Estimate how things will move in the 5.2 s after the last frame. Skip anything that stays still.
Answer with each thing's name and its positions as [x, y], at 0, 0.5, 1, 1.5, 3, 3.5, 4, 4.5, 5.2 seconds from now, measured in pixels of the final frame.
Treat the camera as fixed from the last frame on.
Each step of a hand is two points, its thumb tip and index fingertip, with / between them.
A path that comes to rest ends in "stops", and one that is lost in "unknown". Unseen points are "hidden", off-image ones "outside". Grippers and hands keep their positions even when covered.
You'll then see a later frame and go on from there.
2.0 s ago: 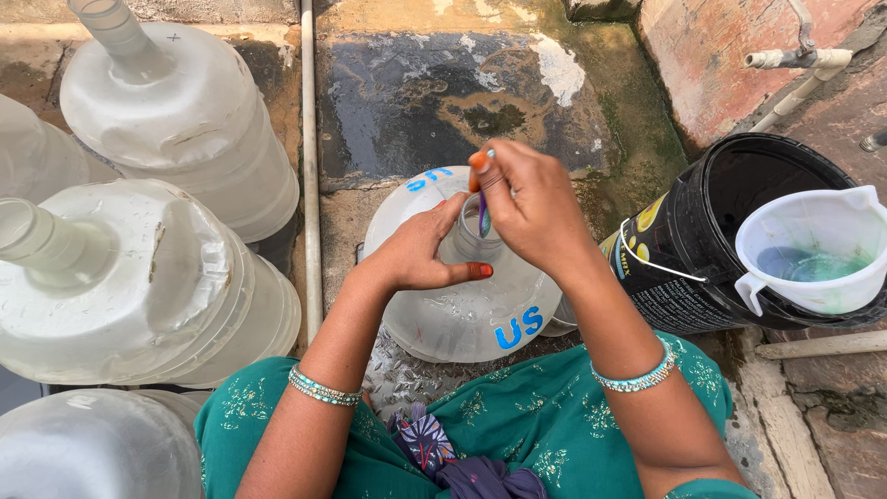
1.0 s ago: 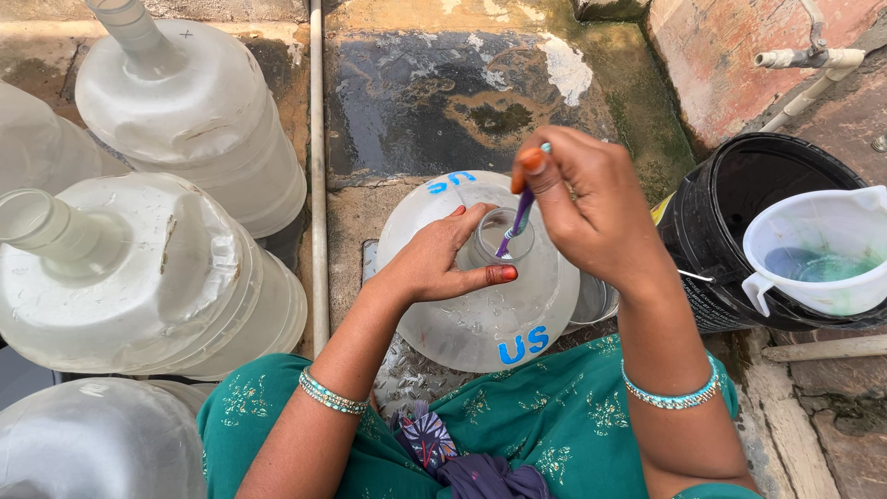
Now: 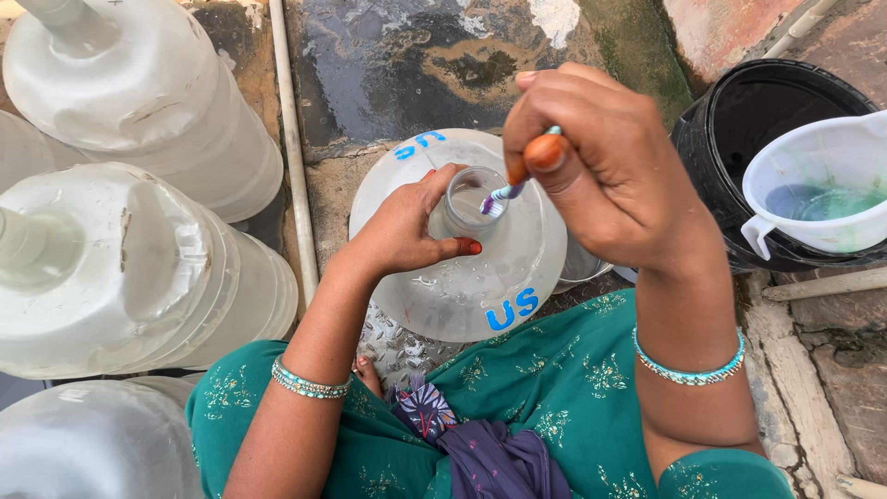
purple and teal toothbrush: [516, 183] [531, 168] [534, 173] [523, 174] [486, 172] [484, 174] [484, 177] [469, 192] [493, 164]
left hand: [478, 253]/[475, 177] [477, 251]/[473, 182] [481, 249]/[475, 181] [480, 250]/[476, 179] [448, 205]/[464, 168] [470, 208]/[471, 176] [470, 210]/[472, 175] [485, 236]/[464, 169] [441, 240]/[472, 170]
right hand: [537, 156]/[547, 176] [572, 111]/[557, 141] [557, 123]/[555, 143] [529, 115]/[529, 139] [482, 98]/[482, 126] [471, 108]/[482, 135] [473, 119]/[479, 145] [453, 133]/[464, 160] [509, 81]/[501, 125]

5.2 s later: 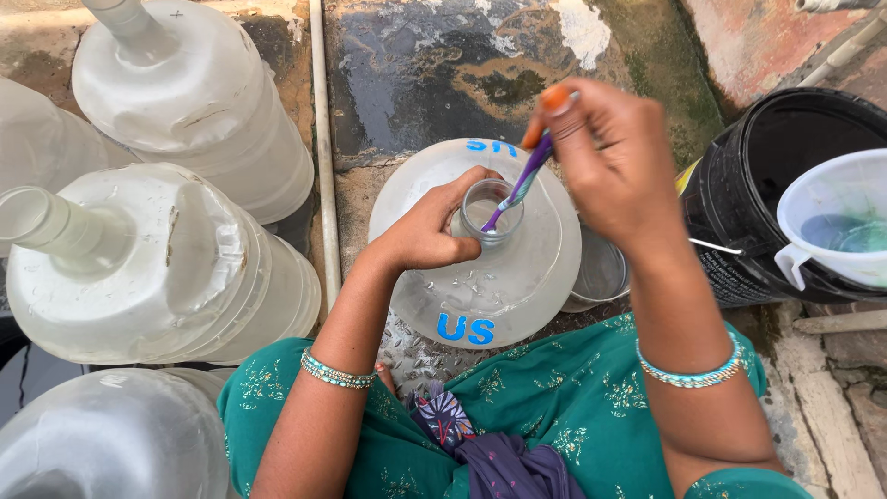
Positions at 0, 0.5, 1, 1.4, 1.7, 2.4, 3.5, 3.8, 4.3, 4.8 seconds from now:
purple and teal toothbrush: [527, 176] [543, 189] [541, 191] [505, 202] [508, 202] [521, 192] [558, 206] [488, 203] [463, 213] [529, 181]
left hand: [469, 248]/[501, 182] [467, 251]/[502, 190] [472, 258]/[508, 195] [470, 252]/[503, 190] [468, 254]/[504, 186] [466, 256]/[500, 190] [469, 258]/[504, 195] [511, 236]/[486, 165] [474, 258]/[481, 160] [464, 246]/[503, 189]
right hand: [547, 99]/[536, 139] [563, 124]/[558, 161] [567, 125]/[558, 168] [489, 145]/[502, 176] [498, 152]/[509, 181] [517, 122]/[517, 138] [572, 165]/[571, 180] [481, 157]/[488, 165] [465, 182]/[463, 177] [559, 132]/[549, 146]

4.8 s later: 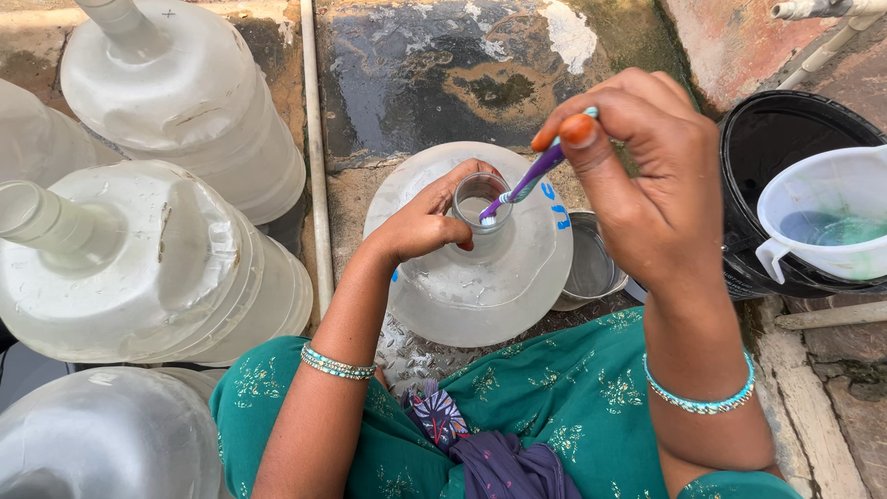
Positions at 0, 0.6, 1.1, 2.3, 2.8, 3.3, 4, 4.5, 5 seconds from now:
clear water jug with blue US lettering: [468, 247] [468, 245] [467, 247] [455, 246] [452, 250] stops
purple and teal toothbrush: [531, 177] [526, 180] [531, 185] [469, 189] [506, 159] [502, 166] [475, 180] [479, 181] [486, 180]
left hand: [462, 245]/[500, 188] [463, 244]/[499, 189] [461, 242]/[497, 189] [486, 236]/[468, 158] [451, 208]/[479, 171] [440, 163]/[484, 178] stops
right hand: [561, 130]/[549, 144] [555, 144]/[550, 162] [567, 159]/[560, 163] [474, 152]/[478, 161] [539, 85]/[523, 114] [542, 103]/[532, 126] [482, 132]/[487, 139] [479, 135]/[485, 142] [490, 133]/[487, 138]

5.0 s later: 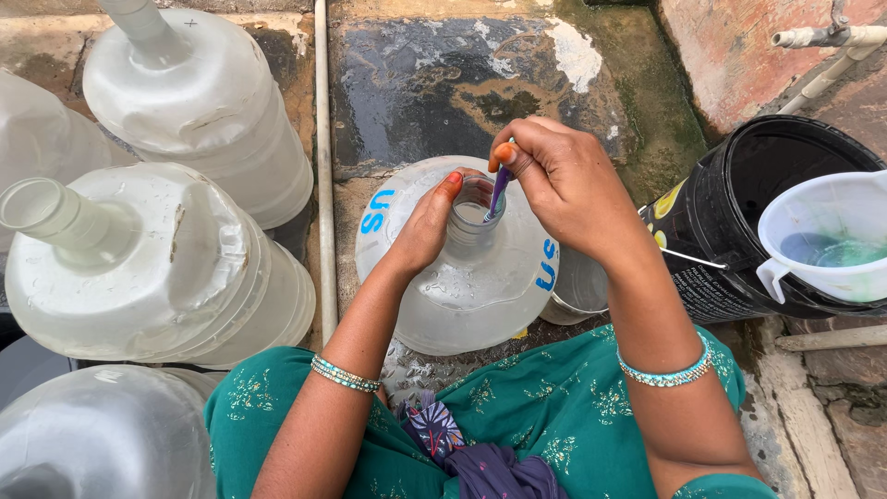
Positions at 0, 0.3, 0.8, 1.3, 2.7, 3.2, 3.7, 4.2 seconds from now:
purple and teal toothbrush: [499, 190] [538, 183] [531, 181] [517, 175] [484, 195] [490, 198] [488, 189] [492, 202]
left hand: [454, 173]/[490, 187] [454, 174]/[489, 190] [454, 177]/[488, 190] [452, 179]/[487, 189] [451, 174]/[484, 183] [449, 171]/[485, 186] [454, 182]/[485, 185] [517, 240]/[477, 179]
right hand: [505, 145]/[501, 150] [569, 146]/[553, 154] [570, 150]/[559, 161] [539, 113]/[530, 142] [495, 122]/[489, 153] [511, 126]/[496, 162] [509, 151]/[493, 166] [496, 153]/[491, 177]

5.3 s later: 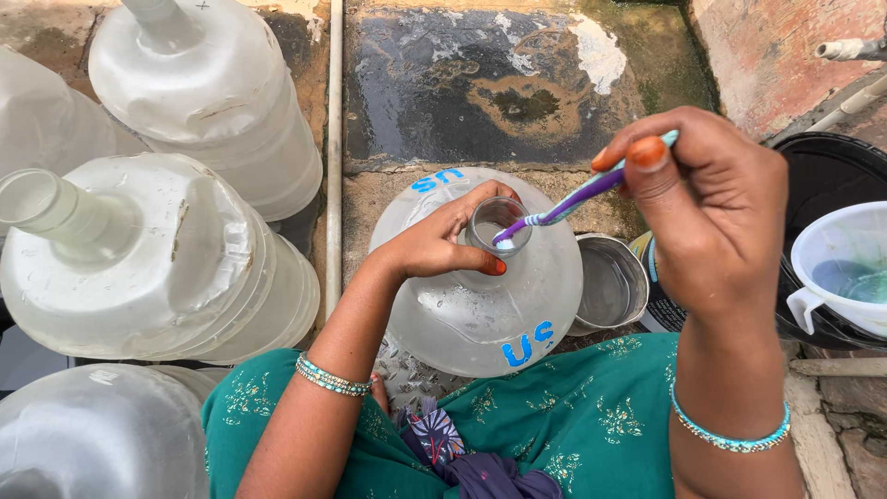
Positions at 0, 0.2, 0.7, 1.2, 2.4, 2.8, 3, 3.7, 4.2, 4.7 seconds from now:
clear water jug with blue US lettering: [475, 274] [485, 271] [487, 276] [487, 280] [476, 285] [473, 283] [478, 293] stops
purple and teal toothbrush: [571, 201] [503, 227] [515, 218] [528, 227] [567, 198] [519, 198] [569, 208] [503, 228] [502, 235] [517, 218]
left hand: [495, 271]/[520, 210] [478, 256]/[515, 177] [493, 268]/[524, 198] [495, 268]/[525, 207] [527, 266]/[515, 209] [521, 254]/[499, 194] [510, 270]/[506, 211] [491, 275]/[514, 192] [435, 224]/[437, 153] [234, 226]/[128, 108]
right hand: [619, 135]/[597, 155] [507, 163]/[514, 179] [530, 167]/[524, 179] [533, 187]/[531, 190] [620, 139]/[590, 163] [544, 143]/[531, 165] [634, 150]/[597, 171] [518, 167]/[509, 194] [511, 171]/[505, 196] [540, 159]/[530, 175]

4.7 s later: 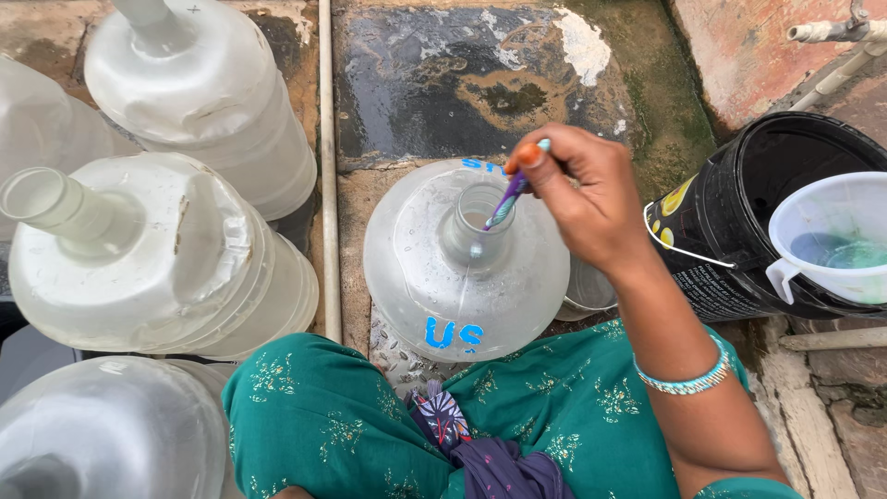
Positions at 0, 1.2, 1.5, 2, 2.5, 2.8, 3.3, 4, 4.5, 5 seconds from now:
clear water jug with blue US lettering: [466, 259] [466, 264] [462, 257] [460, 257] [477, 272] [476, 270] [465, 269] [485, 274] [452, 265] [465, 261]
purple and teal toothbrush: [504, 205] [499, 198] [532, 176] [504, 200] [514, 242] [505, 244] [517, 201] [516, 237] [507, 248] [517, 259]
left hand: [262, 213]/[170, 117] [495, 257]/[507, 204] [491, 261]/[510, 206] [501, 258]/[507, 200] [511, 292]/[525, 240] [511, 286]/[522, 235] [506, 260]/[514, 205] [539, 277]/[516, 205] [484, 298]/[521, 214] [495, 293]/[515, 251]
right hand: [521, 150]/[514, 167] [512, 146]/[507, 176] [583, 113]/[557, 137] [543, 167]/[527, 180] [502, 211]/[509, 212] [484, 206]/[497, 211] [569, 173]/[541, 185] [517, 201]/[517, 210] [530, 195]/[514, 220] [507, 240]/[512, 237]

